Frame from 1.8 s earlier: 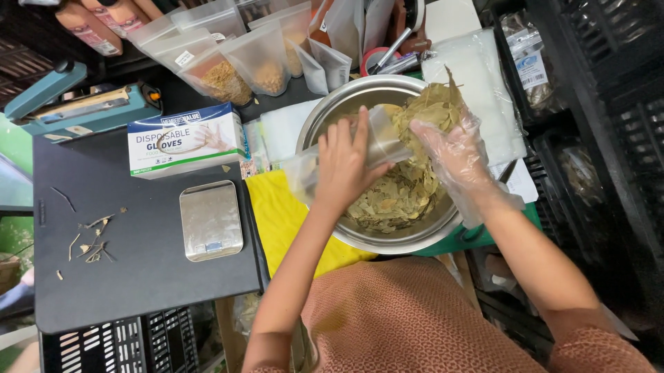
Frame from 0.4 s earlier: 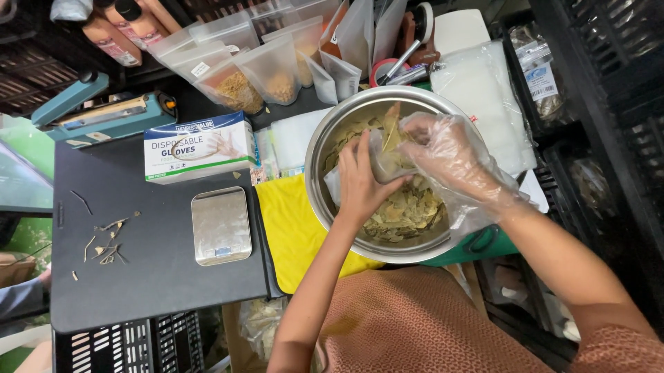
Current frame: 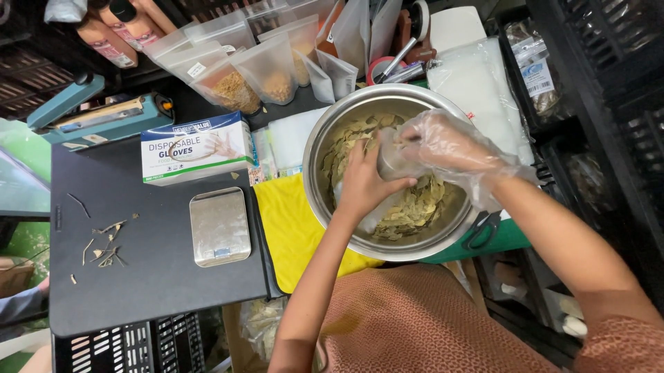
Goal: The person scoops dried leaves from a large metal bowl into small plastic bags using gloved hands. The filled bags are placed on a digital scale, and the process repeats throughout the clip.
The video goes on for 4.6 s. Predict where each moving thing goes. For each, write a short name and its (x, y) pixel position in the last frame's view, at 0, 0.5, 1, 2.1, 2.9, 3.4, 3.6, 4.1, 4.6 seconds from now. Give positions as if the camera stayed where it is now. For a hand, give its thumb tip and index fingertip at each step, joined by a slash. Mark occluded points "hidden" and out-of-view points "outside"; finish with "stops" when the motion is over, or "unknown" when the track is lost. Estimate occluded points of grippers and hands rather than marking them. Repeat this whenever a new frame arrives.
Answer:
small clear plastic pouch: (384, 168) (389, 166) (386, 158) (252, 220) (283, 235) (286, 235) (289, 229) (297, 213) (304, 218)
left hand: (416, 184)/(379, 131) (419, 180)/(379, 125) (413, 170)/(372, 120) (286, 224)/(220, 202) (305, 238)/(258, 220) (303, 235)/(260, 220) (304, 228)/(263, 214) (310, 218)/(272, 202) (315, 223)/(283, 203)
right hand: (402, 154)/(397, 148) (410, 158)/(394, 152) (401, 144)/(399, 148) (388, 154)/(384, 140) (342, 211)/(334, 197) (377, 171)/(370, 167) (367, 174)/(382, 193) (368, 198)/(365, 186) (375, 207)/(367, 197)

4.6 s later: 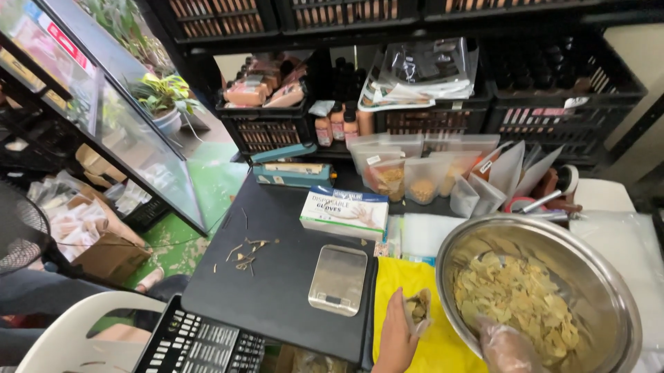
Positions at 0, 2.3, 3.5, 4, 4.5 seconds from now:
small clear plastic pouch: (417, 312) (172, 278) (406, 304) (413, 302) (416, 303)
left hand: (426, 320)/(401, 290) (203, 270)/(144, 283) (423, 317)/(390, 275) (428, 317)/(398, 278) (429, 318)/(401, 278)
right hand: (484, 335)/(476, 322) (500, 349)/(497, 338) (521, 297)/(538, 285) (565, 321)/(576, 309) (494, 358)/(522, 324)

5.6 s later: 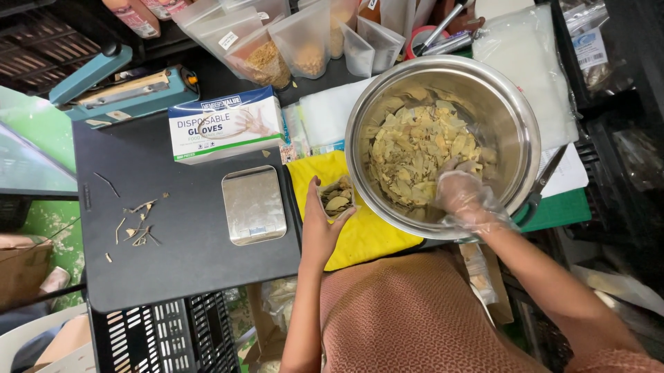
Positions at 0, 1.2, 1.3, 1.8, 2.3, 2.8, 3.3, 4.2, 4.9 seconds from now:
small clear plastic pouch: (336, 198) (334, 200) (334, 200) (348, 197) (380, 152) (412, 133) (391, 131) (404, 127) (352, 136)
handful of dried bay leaves: hidden hidden hidden hidden (494, 90) (502, 65) (482, 103) (442, 117) hidden
left hand: (354, 210)/(313, 178) (352, 212)/(309, 179) (352, 211)/(309, 179) (358, 213)/(318, 178) (383, 173)/(364, 124) (441, 153)/(418, 92) (431, 150)/(426, 86) (423, 146)/(406, 91) (367, 153)/(328, 116)
right hand: (436, 189)/(441, 171) (449, 156)/(468, 125) (448, 151)/(468, 121) (448, 131)/(462, 110) (486, 94)/(490, 75) (477, 66)/(492, 59) (434, 108)/(445, 87) (440, 130)/(445, 111) (468, 96)/(467, 94)

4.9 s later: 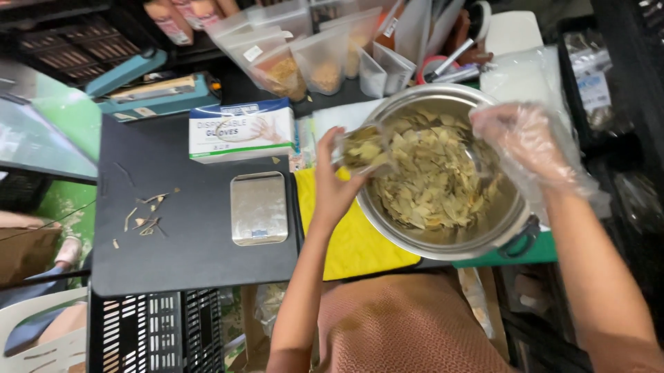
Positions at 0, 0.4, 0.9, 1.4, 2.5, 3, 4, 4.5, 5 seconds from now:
small clear plastic pouch: (362, 150) (228, 216) (229, 213) (248, 217) (248, 217) (248, 217) (248, 217) (243, 225) (337, 216)
left hand: (374, 167)/(341, 130) (245, 219)/(204, 213) (251, 219)/(179, 217) (171, 342)/(259, 339) (354, 299)/(346, 309) (300, 287)/(300, 284) (258, 262)/(204, 249) (272, 224)/(212, 207) (356, 228)/(316, 194)
right hand: (472, 124)/(472, 122) (429, 142)/(453, 141) (389, 166)/(403, 148) (421, 181)/(429, 162) (451, 152)/(432, 155) (405, 153)/(401, 162) (415, 174)/(416, 172) (429, 142)/(453, 152) (438, 174)/(449, 156)

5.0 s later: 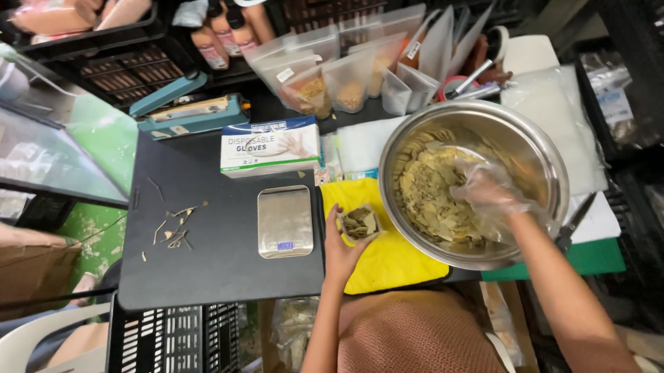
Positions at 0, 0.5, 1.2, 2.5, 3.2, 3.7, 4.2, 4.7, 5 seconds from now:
small clear plastic pouch: (359, 224) (358, 225) (345, 222) (356, 205) (386, 171) (422, 154) (433, 140) (433, 138) (441, 140)
handful of dried bay leaves: hidden hidden hidden hidden (466, 131) (475, 131) (481, 125) hidden hidden
left hand: (375, 238)/(336, 206) (372, 236)/(336, 206) (359, 232)/(330, 206) (366, 219)/(331, 187) (424, 188)/(407, 134) (457, 175)/(441, 116) (452, 162)/(449, 109) (447, 160)/(450, 111) (453, 159)/(444, 110)
right hand: (451, 190)/(461, 173) (448, 172)/(446, 164) (449, 140)/(448, 138) (471, 165)/(481, 161) (448, 120)/(484, 137) (474, 144)/(489, 148) (463, 139)/(480, 133) (447, 149)/(455, 147) (462, 121)/(473, 134)

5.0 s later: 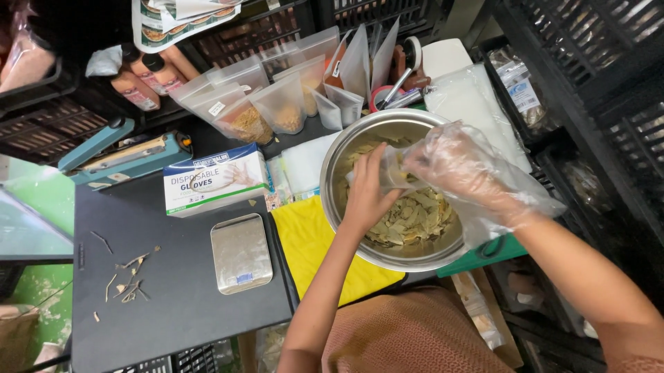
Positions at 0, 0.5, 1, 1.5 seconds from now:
small clear plastic pouch: (388, 170) (353, 164) (225, 237) (231, 242)
left hand: (403, 187)/(385, 143) (359, 185)/(326, 149) (240, 242)/(200, 242) (214, 295)/(146, 318)
right hand: (402, 155)/(415, 164) (430, 150)/(429, 145) (424, 216)/(424, 211) (436, 216)/(439, 207)

